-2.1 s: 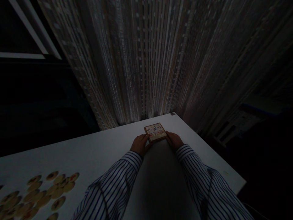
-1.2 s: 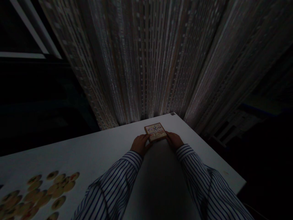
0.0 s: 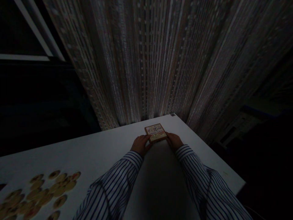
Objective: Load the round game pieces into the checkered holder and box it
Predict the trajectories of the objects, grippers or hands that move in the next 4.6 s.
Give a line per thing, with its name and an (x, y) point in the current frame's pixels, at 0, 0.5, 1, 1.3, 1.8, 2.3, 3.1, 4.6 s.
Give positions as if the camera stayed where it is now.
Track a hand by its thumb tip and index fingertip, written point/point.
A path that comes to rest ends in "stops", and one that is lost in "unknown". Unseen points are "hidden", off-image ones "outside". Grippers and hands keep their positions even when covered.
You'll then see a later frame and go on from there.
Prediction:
left hand: (151, 144)/(151, 136) (151, 147)/(149, 135) (137, 157)/(138, 155) (111, 178)/(115, 173) outside outside outside unknown
right hand: (166, 138)/(164, 132) (168, 140)/(167, 130) (163, 145)/(162, 135) (143, 167)/(139, 155) (119, 193)/(113, 186) (119, 196)/(114, 189) outside/(67, 218) outside

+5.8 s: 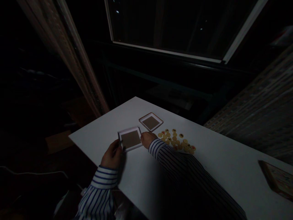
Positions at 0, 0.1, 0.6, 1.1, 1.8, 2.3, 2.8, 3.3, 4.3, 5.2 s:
white box tray with brown inside: (131, 139) (131, 139) (135, 136) (144, 135) (164, 136) (179, 138) (192, 142) (203, 145) (223, 155) (221, 158)
left hand: (122, 145)/(120, 140) (121, 145)/(119, 140) (125, 145)/(121, 138) (134, 144)/(129, 136) (155, 144)/(150, 135) (170, 146)/(164, 137) (182, 149)/(177, 138) (191, 153)/(186, 140) (206, 159)/(207, 148) (206, 165)/(204, 155)
right hand: (142, 138)/(142, 140) (142, 137)/(142, 140) (147, 136)/(145, 136) (157, 137)/(154, 132) (178, 142)/(175, 134) (193, 146)/(189, 138) (206, 152)/(203, 142) (220, 157)/(216, 149) (241, 173)/(237, 162) (237, 175)/(234, 167)

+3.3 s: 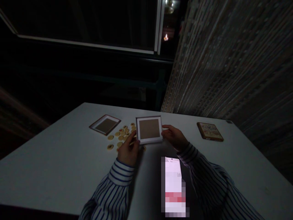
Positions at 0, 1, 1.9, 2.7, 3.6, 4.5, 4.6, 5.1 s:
white box tray with brown inside: (149, 130) (167, 131) (169, 134) (170, 136) (170, 138) stops
left hand: (139, 140)/(136, 131) (155, 141)/(156, 131) (160, 145)/(159, 137) (161, 145)/(161, 138) (162, 147)/(163, 140) (163, 146)/(162, 140) (163, 146)/(162, 140) (164, 147)/(165, 139)
right hand: (163, 134)/(161, 128) (179, 139)/(177, 132) (180, 142)/(179, 137) (181, 143)/(180, 137) (181, 144)/(179, 139) (183, 145)/(181, 140) stops

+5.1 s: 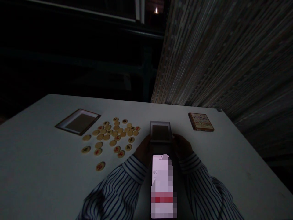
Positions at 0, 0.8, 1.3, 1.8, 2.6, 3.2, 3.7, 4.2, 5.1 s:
round wooden game piece with red character: (138, 128) (138, 128) (138, 128) (138, 128) (138, 128) hidden hidden hidden (145, 118)
left hand: (152, 144)/(153, 135) (152, 145)/(154, 137) (152, 146)/(155, 137) (152, 146)/(154, 137) (146, 138)/(146, 131) (137, 116)/(136, 117) (139, 127)/(135, 127) (139, 129)/(135, 127) (146, 119)/(145, 117)
right hand: (174, 140)/(172, 134) (174, 139)/(172, 135) (174, 140)/(172, 134) (174, 140)/(172, 135) (180, 134)/(177, 130) (177, 117)/(174, 117) (165, 114)/(163, 116) (166, 116)/(164, 117) (168, 115)/(166, 116)

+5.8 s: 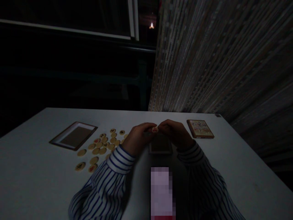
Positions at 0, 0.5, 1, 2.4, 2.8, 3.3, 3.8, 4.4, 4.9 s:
round wooden game piece with red character: (155, 130) (157, 130) (157, 128) (157, 131) (157, 131) (157, 130) (158, 129) (163, 138) (168, 141)
left hand: (157, 132)/(157, 127) (157, 134)/(156, 127) (158, 131)/(156, 126) (157, 128)/(158, 127) (157, 128)/(158, 126) (158, 129)/(159, 127) (157, 126)/(158, 126) (161, 135)/(161, 134) (150, 145)/(151, 141)
right hand: (159, 128)/(159, 129) (160, 128)/(159, 127) (160, 129)/(159, 126) (159, 132)/(159, 131) (159, 130)/(160, 130) (159, 130)/(159, 130) (159, 133)/(156, 127) (159, 140)/(159, 135) (167, 143)/(166, 136)

